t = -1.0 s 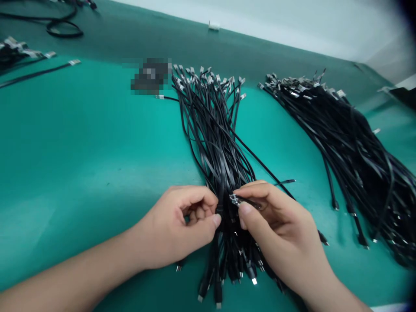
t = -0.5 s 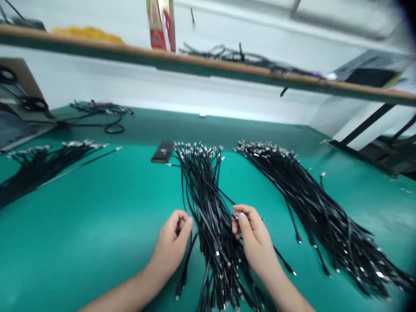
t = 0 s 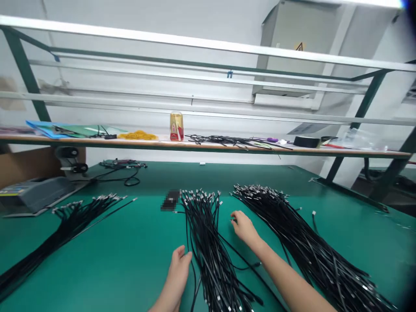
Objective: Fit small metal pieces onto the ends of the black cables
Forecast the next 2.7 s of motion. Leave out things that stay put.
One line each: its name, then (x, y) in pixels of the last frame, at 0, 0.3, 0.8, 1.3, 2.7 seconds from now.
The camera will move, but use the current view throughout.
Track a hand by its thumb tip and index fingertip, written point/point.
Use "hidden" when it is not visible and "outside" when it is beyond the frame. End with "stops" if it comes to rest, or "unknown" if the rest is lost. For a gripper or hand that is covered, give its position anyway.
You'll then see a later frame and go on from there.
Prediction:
bundle of black cables: (208, 243) (208, 243) (216, 254) (218, 255) (262, 243)
left hand: (191, 248)/(186, 247) (183, 256)/(182, 252) (215, 225)/(215, 228) (219, 221)/(220, 223) unknown
right hand: (228, 218)/(229, 213) (225, 226)/(225, 221) (206, 220)/(205, 220) unknown

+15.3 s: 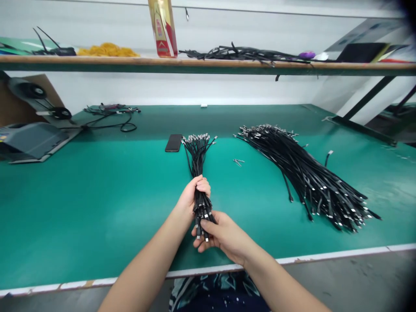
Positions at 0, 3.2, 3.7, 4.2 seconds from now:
right hand: (195, 218)/(196, 221) (204, 213)/(204, 215) (199, 216)/(201, 212) (202, 214)/(198, 206)

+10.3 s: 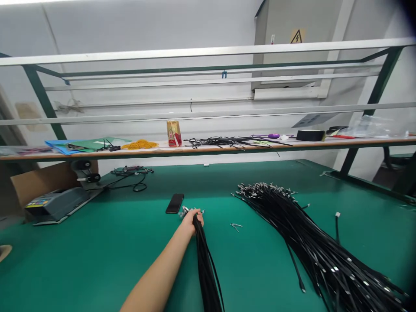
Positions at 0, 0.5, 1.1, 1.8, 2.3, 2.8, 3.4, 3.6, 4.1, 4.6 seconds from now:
bundle of black cables: (206, 264) (202, 232) (208, 245) (203, 240) (201, 246) stops
bunch of small metal pieces: (236, 226) (236, 226) (236, 226) (236, 226) (234, 228) (235, 224) (217, 257) (218, 273) (225, 266) (227, 260)
left hand: (200, 203)/(204, 205) (206, 190)/(207, 191) (200, 226)/(197, 224) (205, 249)/(212, 255) (206, 258)/(211, 258) (209, 262)/(213, 263) (210, 266)/(209, 266) (210, 272)/(208, 266) (215, 276)/(210, 268) (214, 274)/(210, 270)

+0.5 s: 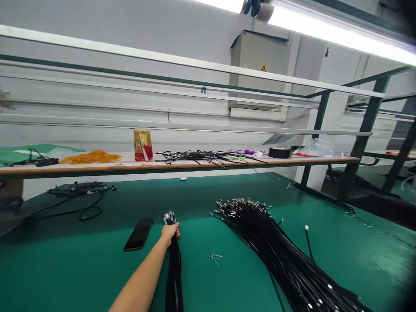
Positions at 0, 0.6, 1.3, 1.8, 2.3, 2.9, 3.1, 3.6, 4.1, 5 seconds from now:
bundle of black cables: (174, 273) (180, 300) (173, 294) (171, 301) (170, 300) (167, 295) (166, 299) stops
bunch of small metal pieces: (215, 257) (215, 257) (215, 257) (214, 260) (216, 255) outside outside outside outside outside
left hand: (182, 213)/(183, 214) (172, 267)/(168, 263) (176, 309)/outside outside outside outside outside outside outside outside

